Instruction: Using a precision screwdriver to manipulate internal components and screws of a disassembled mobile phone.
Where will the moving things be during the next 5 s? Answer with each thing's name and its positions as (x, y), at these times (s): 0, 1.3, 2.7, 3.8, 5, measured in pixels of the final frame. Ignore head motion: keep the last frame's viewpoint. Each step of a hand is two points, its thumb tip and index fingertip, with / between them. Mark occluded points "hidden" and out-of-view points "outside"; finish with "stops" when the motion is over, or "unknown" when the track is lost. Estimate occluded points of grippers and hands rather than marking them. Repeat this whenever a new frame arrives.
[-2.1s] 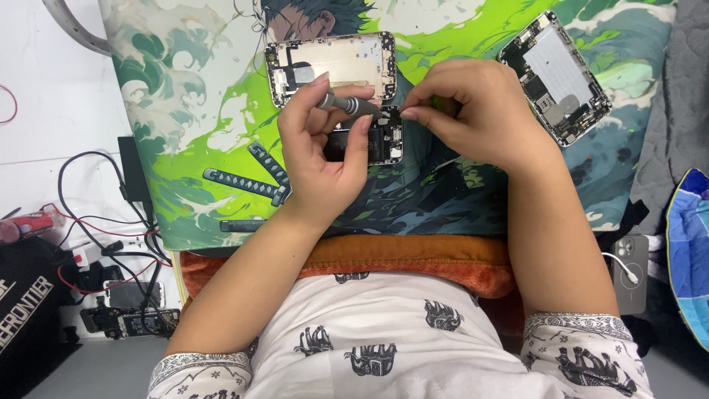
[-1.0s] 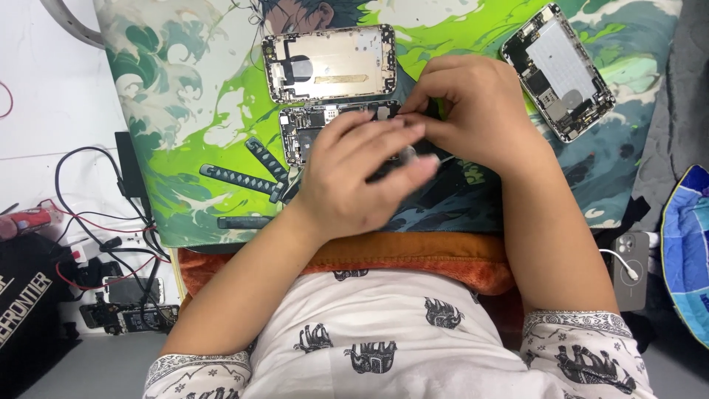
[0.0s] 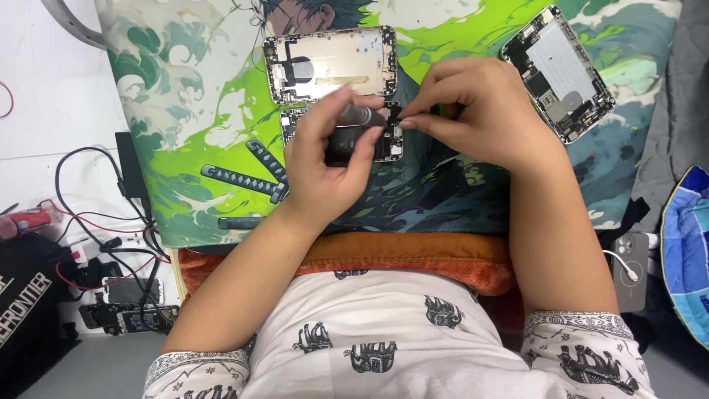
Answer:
gray precision screwdriver: (357, 114) (372, 117) (349, 121) (375, 162) (392, 153)
left hand: (378, 130)/(349, 93) (387, 133)/(375, 101) (372, 134)/(334, 104) (369, 172)/(394, 158) (390, 164)/(412, 161)

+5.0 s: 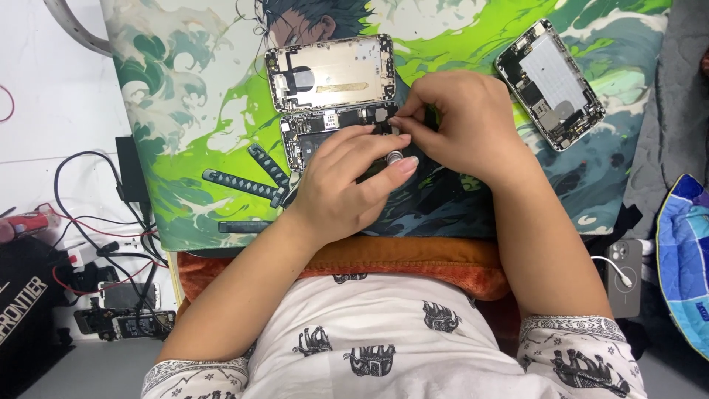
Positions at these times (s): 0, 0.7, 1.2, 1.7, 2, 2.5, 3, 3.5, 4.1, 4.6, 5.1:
gray precision screwdriver: (391, 158) (381, 141) (382, 145) (367, 133) (363, 131) (356, 128) (356, 127) (347, 125) (366, 136) (371, 137) (396, 172)
left hand: (389, 170)/(410, 166) (384, 153)/(396, 141) (385, 153)/(386, 135) (380, 149)/(363, 111) (379, 146)/(358, 110) (374, 146)/(347, 111) (376, 144)/(349, 107) (371, 143)/(333, 111) (381, 153)/(363, 117) (384, 152)/(369, 119) (386, 190)/(414, 187)
right hand: (404, 115)/(409, 125) (406, 118)/(408, 120) (403, 118)/(407, 123) (396, 121)/(404, 122) (397, 120)/(403, 123) (395, 129)/(398, 127) (398, 131)/(396, 130) (394, 136)/(402, 132) (400, 116)/(402, 117) (393, 126)/(410, 128) (401, 124)/(412, 128)

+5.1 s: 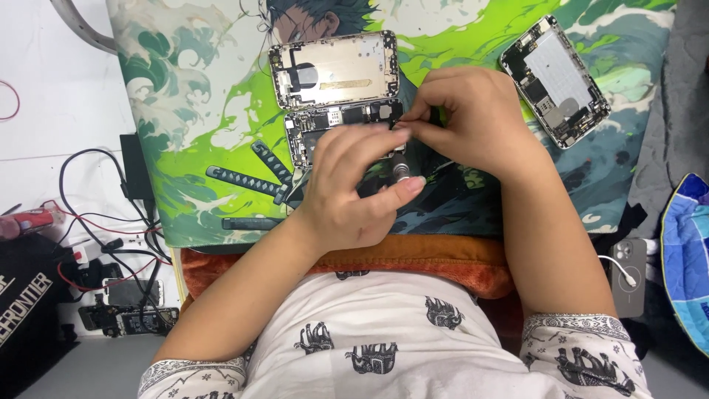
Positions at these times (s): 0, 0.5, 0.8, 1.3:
gray precision screwdriver: (400, 168) (395, 153) (392, 149) (386, 144)
left hand: (390, 187)/(419, 183) (395, 164)/(409, 153) (394, 157)/(398, 141) (393, 154)/(389, 133)

